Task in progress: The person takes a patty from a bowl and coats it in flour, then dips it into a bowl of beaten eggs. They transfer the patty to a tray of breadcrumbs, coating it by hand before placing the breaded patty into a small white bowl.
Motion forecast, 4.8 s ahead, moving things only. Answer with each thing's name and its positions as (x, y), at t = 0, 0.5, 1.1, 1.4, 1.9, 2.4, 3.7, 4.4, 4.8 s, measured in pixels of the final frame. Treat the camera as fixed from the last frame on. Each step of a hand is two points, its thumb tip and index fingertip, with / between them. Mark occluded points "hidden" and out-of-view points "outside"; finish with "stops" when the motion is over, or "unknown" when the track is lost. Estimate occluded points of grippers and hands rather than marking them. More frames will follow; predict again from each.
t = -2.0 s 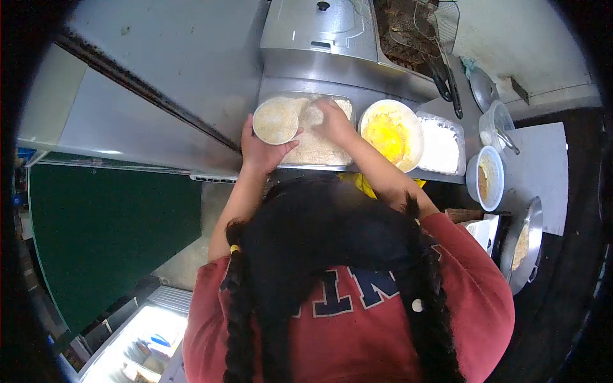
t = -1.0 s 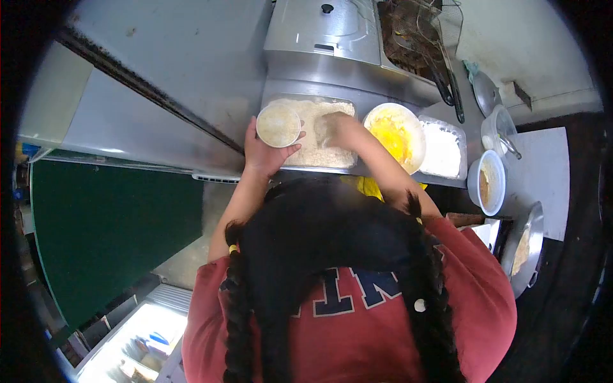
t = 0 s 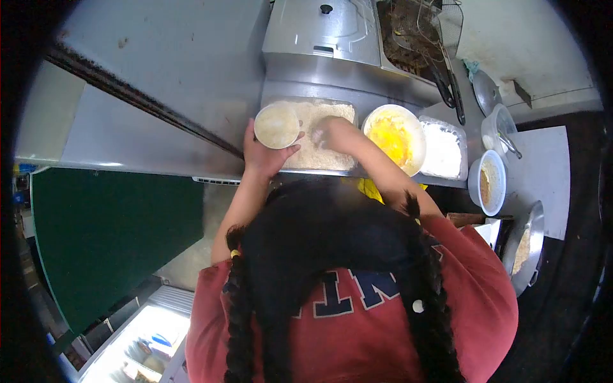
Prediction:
small white bowl: (277, 125) (273, 125) (279, 124) (280, 126) (280, 127) (301, 132) (319, 134) (322, 133) (324, 139)
breaded patty: (277, 125) (273, 125) (279, 124) (280, 126) (280, 127) (302, 131) (319, 135) (322, 134) (324, 140)
left hand: (251, 116)/(285, 109) (246, 116)/(282, 106) (252, 113)/(288, 106) (255, 116)/(289, 109) (254, 117)/(289, 110) (281, 117)/(308, 114) (295, 109)/(334, 121) (298, 110)/(338, 126) (299, 112)/(341, 124)
right hand: (325, 143)/(315, 132) (302, 131)/(289, 118) (326, 139)/(313, 123) (326, 130)/(321, 113) (328, 132)/(315, 120) (318, 135)/(309, 109) (307, 96)/(315, 104) (301, 102)/(308, 106) (300, 102)/(309, 109)

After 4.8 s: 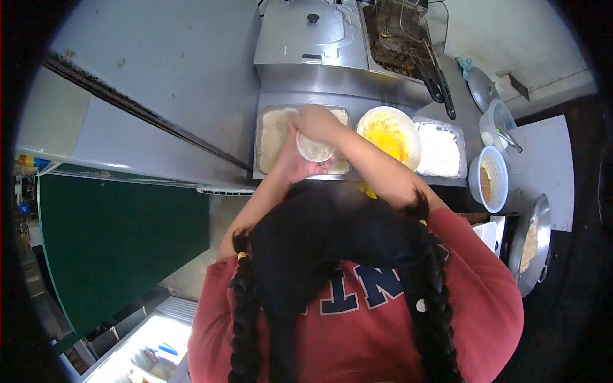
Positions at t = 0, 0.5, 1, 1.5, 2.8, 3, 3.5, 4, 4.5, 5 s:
small white bowl: (315, 144) (282, 140) (292, 136) (316, 135) (315, 136) (317, 138) stops
breaded patty: (315, 145) (282, 140) (292, 136) (316, 135) (314, 137) (317, 139) (317, 140) (315, 137) (318, 141) (319, 140)
left hand: (290, 119)/(330, 128) (259, 124)/(295, 122) (271, 124)/(295, 118) (290, 113)/(325, 121) (285, 112)/(324, 116) (292, 115)/(328, 125) stops
right hand: (290, 109)/(301, 116) (310, 138)/(304, 122) (308, 124)/(300, 113) (297, 110)/(300, 104) (299, 106)/(308, 109) (292, 107)/(301, 112) (289, 103)/(296, 113) (286, 104)/(295, 112) (294, 103)/(299, 115) (297, 109)/(300, 109)

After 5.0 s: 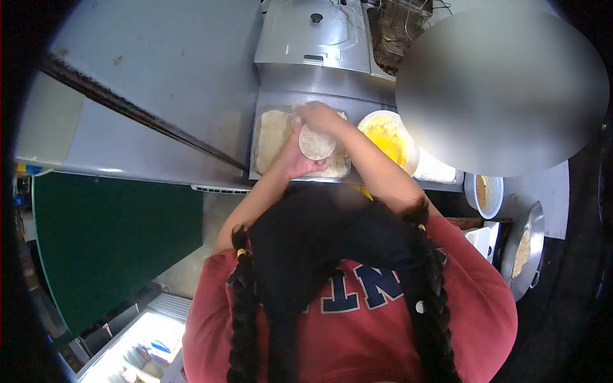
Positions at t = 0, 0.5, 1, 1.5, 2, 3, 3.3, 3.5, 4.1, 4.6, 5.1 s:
small white bowl: (317, 142) (314, 144) (274, 128) (276, 129) (306, 130) (306, 137) (310, 139) (310, 142) (313, 137) (315, 141) (317, 141)
breaded patty: (317, 143) (314, 145) (274, 128) (276, 129) (306, 131) (306, 138) (310, 139) (309, 143) (312, 138) (314, 142) (316, 142)
left hand: (292, 118)/(328, 129) (289, 117)/(329, 133) (245, 114)/(286, 110) (255, 117)/(284, 111) (289, 116)/(309, 111) (285, 111)/(322, 124) (284, 114)/(317, 118) (286, 113)/(324, 123) (290, 111)/(327, 120) (291, 115)/(324, 120) (293, 116)/(330, 125)
right hand: (296, 110)/(299, 110) (291, 115)/(300, 117) (306, 129)/(305, 115) (318, 132)/(313, 121) (307, 116)/(299, 106) (289, 107)/(298, 110) (291, 104)/(298, 114) (289, 115)/(297, 117) (301, 105)/(309, 110) (301, 110)/(306, 112) (304, 110)/(309, 113)

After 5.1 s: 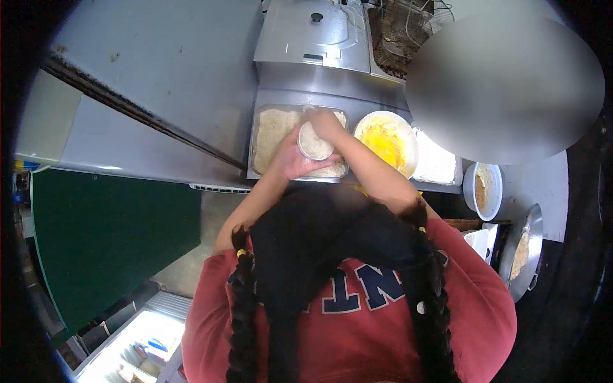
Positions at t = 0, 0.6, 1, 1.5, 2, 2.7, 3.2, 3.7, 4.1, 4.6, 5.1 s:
left hand: (292, 115)/(329, 125) (290, 119)/(322, 123) (290, 117)/(325, 125) (290, 118)/(325, 126) (292, 118)/(327, 127) (296, 117)/(332, 138) (300, 120)/(334, 136) (303, 110)/(327, 106) (298, 106)/(324, 99) (304, 111)/(330, 108) (301, 108)/(323, 101)
right hand: (303, 110)/(307, 113) (307, 107)/(311, 114) (312, 113)/(309, 114) (306, 109)/(311, 117) (304, 111)/(310, 113) (295, 115)/(302, 119) (300, 116)/(307, 123) (300, 113)/(299, 95) (294, 111)/(291, 89) (292, 107)/(289, 96) (295, 107)/(293, 90)

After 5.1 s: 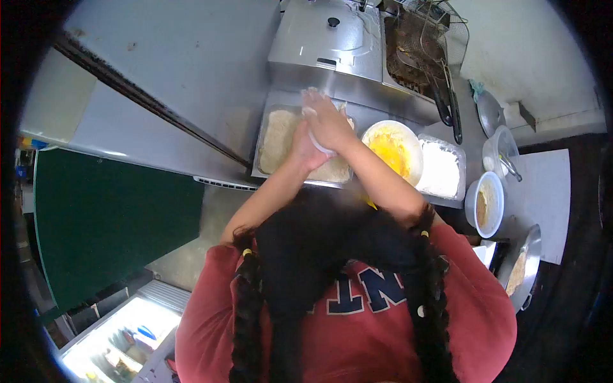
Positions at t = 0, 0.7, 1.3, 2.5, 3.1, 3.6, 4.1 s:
small white bowl: (320, 143) (324, 130) (320, 141) (304, 124) (307, 135) (309, 132) (292, 132)
breaded patty: hidden (324, 130) hidden (327, 131) (307, 135) (309, 132) (292, 133)
left hand: (311, 112)/(334, 106) (308, 109)/(332, 106) (310, 111)/(333, 106) (300, 103)/(298, 98) (289, 121)/(312, 114) (290, 119)/(313, 110) (272, 121)/(294, 111)
right hand: (305, 110)/(305, 93) (318, 98)/(310, 89) (302, 103)/(303, 89) (350, 118)/(327, 113) (309, 116)/(306, 119) (326, 117)/(319, 106) (326, 154)/(321, 141)

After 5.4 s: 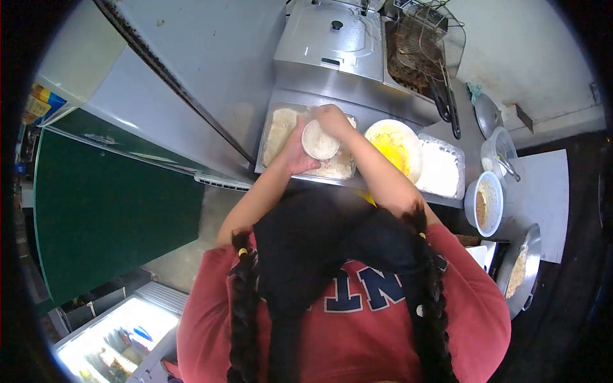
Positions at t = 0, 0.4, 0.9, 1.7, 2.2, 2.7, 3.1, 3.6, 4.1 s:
left hand: (300, 112)/(335, 123) (308, 115)/(338, 129) (312, 116)/(340, 131) (309, 115)/(344, 135) (308, 115)/(342, 129) stops
right hand: (309, 106)/(314, 119) (308, 109)/(312, 116) (307, 116)/(313, 121) (320, 103)/(319, 116) (322, 108)/(323, 117) (323, 102)/(322, 113) (316, 110)/(320, 109) (318, 113)/(322, 115) (321, 115)/(318, 114)

